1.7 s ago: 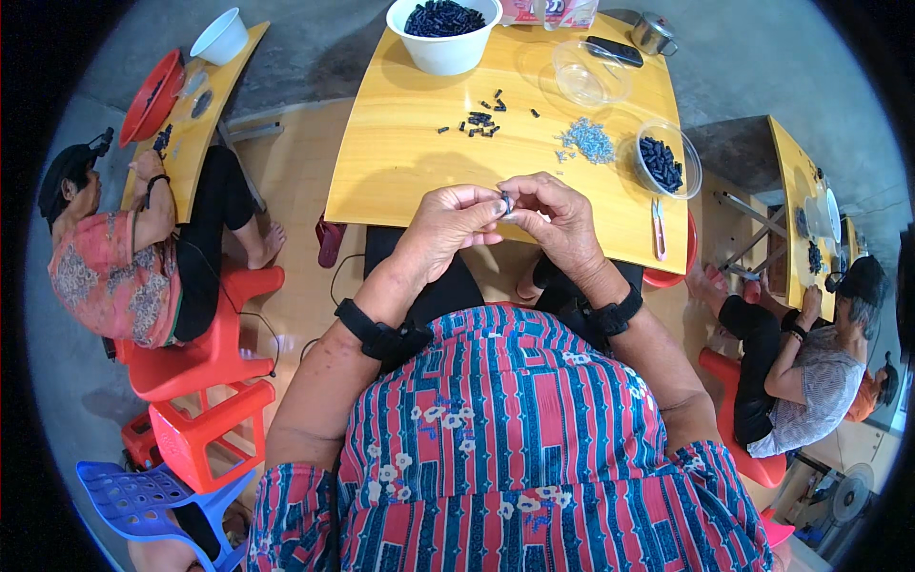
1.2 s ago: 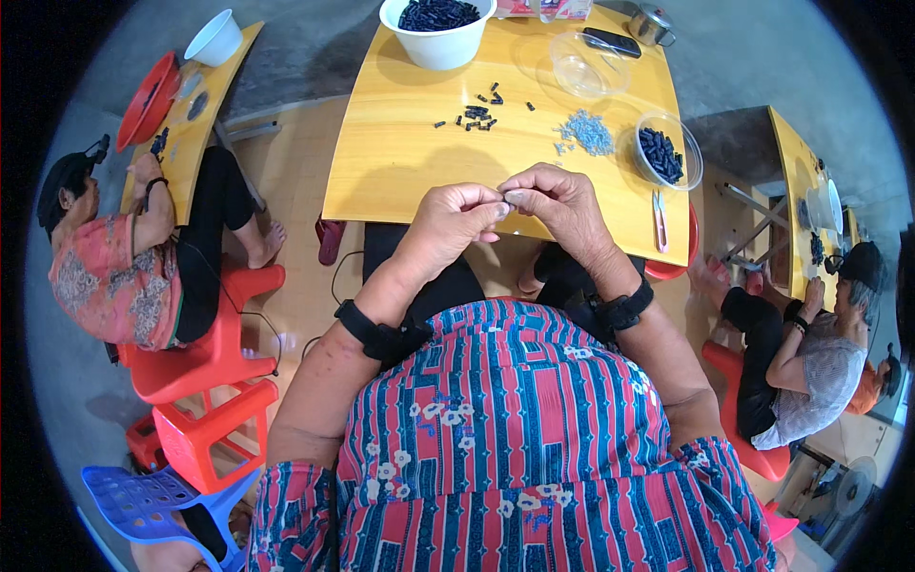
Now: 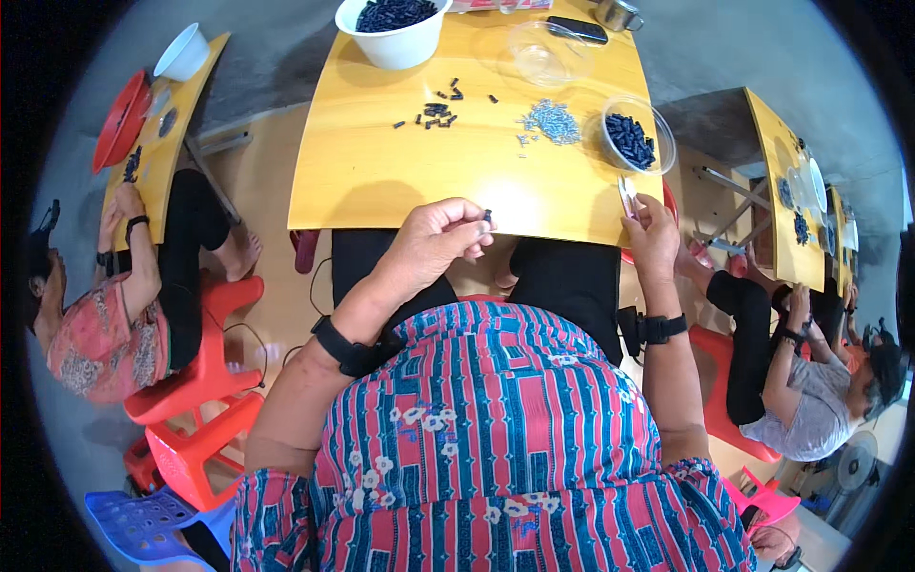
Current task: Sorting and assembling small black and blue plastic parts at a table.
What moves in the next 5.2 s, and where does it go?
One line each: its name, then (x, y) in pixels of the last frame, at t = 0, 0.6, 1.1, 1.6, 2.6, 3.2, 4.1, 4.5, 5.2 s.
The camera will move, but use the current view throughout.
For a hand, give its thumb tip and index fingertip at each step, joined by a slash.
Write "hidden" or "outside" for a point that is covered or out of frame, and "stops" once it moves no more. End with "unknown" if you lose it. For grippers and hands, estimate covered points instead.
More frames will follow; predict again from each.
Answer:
pink-handled thread snips: (628, 200) (582, 207) (549, 300) (555, 302) (533, 298) (528, 286) (531, 296) (532, 300) (536, 282)
small black plastic part: (488, 216) (482, 227) (495, 235) (508, 242) (504, 237) (499, 229) (491, 248) (490, 238) (499, 251)
left hand: (481, 223)/(488, 230) (478, 238)/(488, 240) (493, 252)/(496, 251) (507, 257)/(506, 258) (501, 252)/(499, 255) (500, 245)/(494, 243) (491, 263)/(493, 268) (487, 253)/(495, 256) (493, 260)/(500, 267)
right hand: (627, 219)/(637, 201) (586, 218)/(577, 202) (552, 268)/(542, 253) (556, 274)/(546, 251) (553, 268)/(543, 248) (545, 258)/(537, 237) unknown

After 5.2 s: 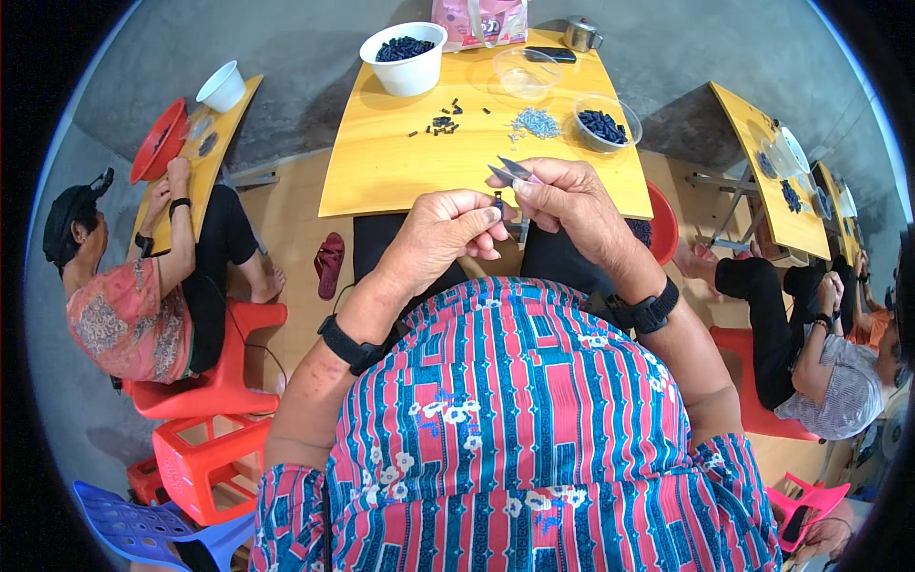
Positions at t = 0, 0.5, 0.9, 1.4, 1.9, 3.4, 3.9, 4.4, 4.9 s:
pink-handled thread snips: (518, 176) (518, 180) (568, 160) (620, 177) hidden (626, 166) stops
small black plastic part: (497, 204) (501, 207) (492, 202) (483, 210) (480, 190) (491, 193) (489, 190) (496, 189) (498, 190)
left hand: (493, 211)/(501, 222) (495, 210)/(508, 217) (489, 208)/(503, 213) (479, 217)/(490, 219) (472, 196)/(475, 191) (490, 204)/(486, 198) (489, 198)/(484, 196) stops
right hand: (520, 189)/(500, 185) (521, 189)/(498, 194) (574, 174)/(563, 169) (621, 197)/(631, 180) (602, 185)/(604, 162) (495, 193)/(492, 189) (492, 189)/(491, 184) (495, 177)/(492, 179) (497, 178)/(494, 178)

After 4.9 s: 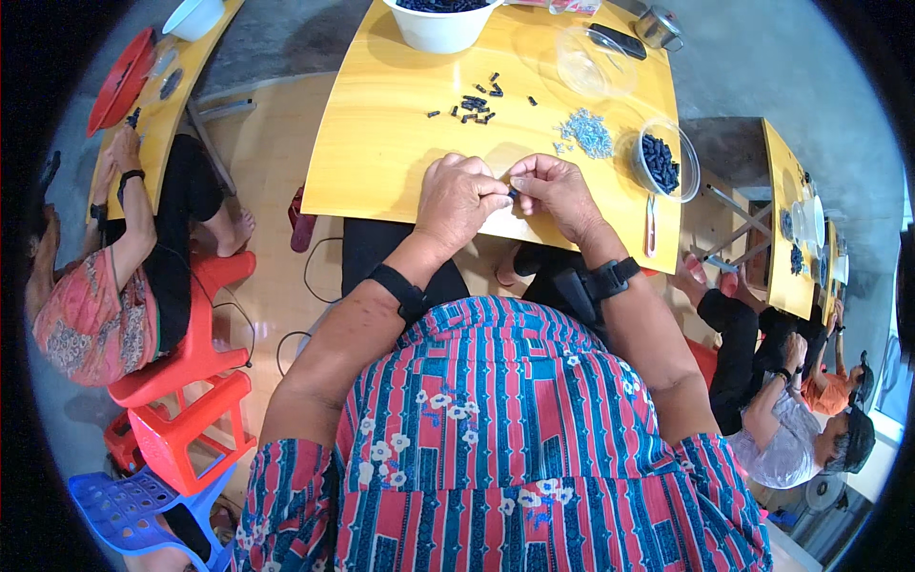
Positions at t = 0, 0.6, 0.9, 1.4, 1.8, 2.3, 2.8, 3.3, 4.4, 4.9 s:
left hand: (504, 199)/(500, 193) (503, 206)/(498, 192) (502, 206)/(499, 188) (502, 221)/(497, 186) (503, 218)/(498, 188) (496, 201)/(490, 200) (502, 195)/(505, 201) (464, 185)/(469, 175) (464, 187)/(462, 188) (463, 186)/(462, 187)
right hand: (515, 180)/(511, 178) (462, 166)/(455, 154) (461, 188)/(457, 178) (445, 209)/(448, 186) (443, 227)/(447, 191) (517, 119)/(492, 119) (503, 209)/(499, 182) (666, 168)/(677, 152) (523, 110)/(523, 106) (509, 113)/(507, 104)

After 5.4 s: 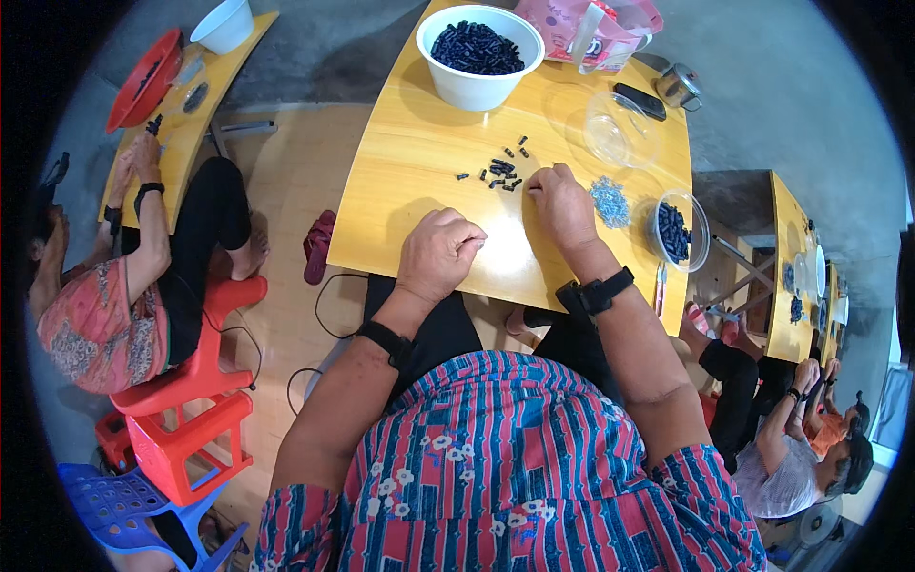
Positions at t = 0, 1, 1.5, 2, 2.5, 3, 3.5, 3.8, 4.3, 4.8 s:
small black plastic part: (530, 190) (556, 295) (556, 304) (553, 298) (547, 291) (523, 264) (520, 259) stops
tiny translucent blue piece: hidden hidden hidden hidden hidden (570, 227) (572, 228) (554, 235) (522, 248) (520, 247)
left hand: (478, 241)/(476, 241) (525, 277)/(527, 267) (525, 279)/(528, 277) (524, 272)/(527, 265) (523, 273)/(528, 261) (509, 258)/(509, 252) stops
right hand: (535, 191)/(535, 187) (542, 270)/(546, 254) (541, 277)/(543, 258) (535, 275)/(538, 257) (535, 271)/(536, 254) (558, 255)/(558, 254) (583, 237)/(580, 237) (573, 236)/(572, 232) (536, 250)/(532, 244) (528, 249)/(526, 241)

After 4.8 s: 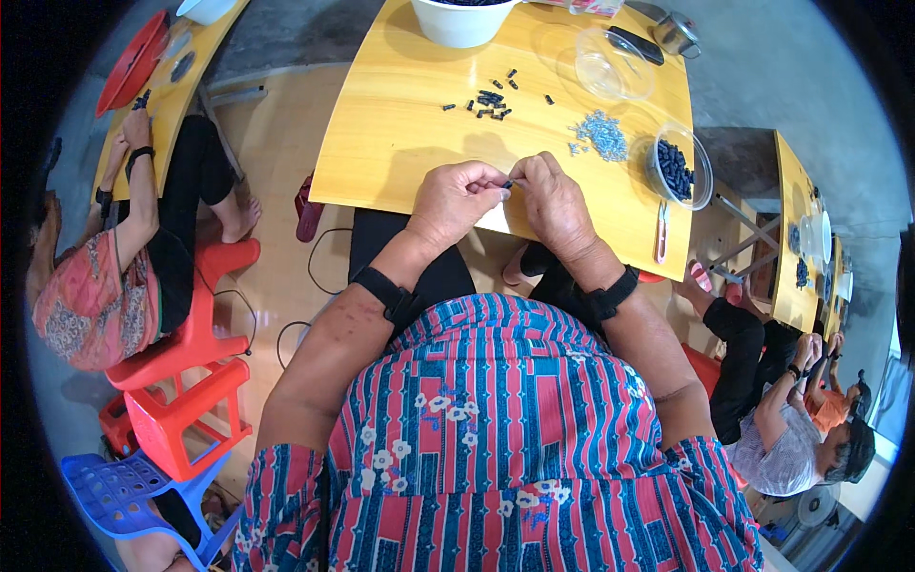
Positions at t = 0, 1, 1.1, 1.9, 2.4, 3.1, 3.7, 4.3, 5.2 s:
right hand: (524, 184)/(521, 175) (516, 179)/(510, 174) (515, 179)/(510, 173) (503, 193)/(507, 174) (506, 178)/(506, 157) (473, 149)/(462, 101) (535, 123)/(520, 98) (519, 152)/(512, 143) (572, 196)/(570, 173)

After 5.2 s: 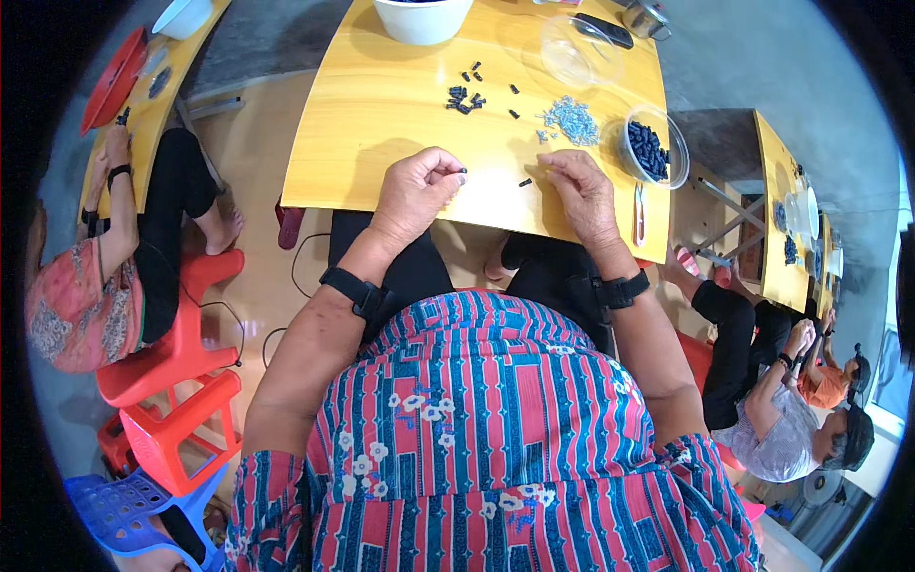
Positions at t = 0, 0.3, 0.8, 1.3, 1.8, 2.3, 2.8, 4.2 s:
small black plastic tube: (525, 183) (524, 182) (493, 169) (474, 171) (472, 174) (470, 171) (466, 172) (460, 164)
right hand: (545, 186)/(540, 163) (532, 187)/(526, 178) (509, 177)/(508, 169) (492, 179)/(491, 167) (493, 182)/(490, 172) (492, 179)/(488, 170) (495, 182)/(486, 170) (478, 181)/(466, 166)

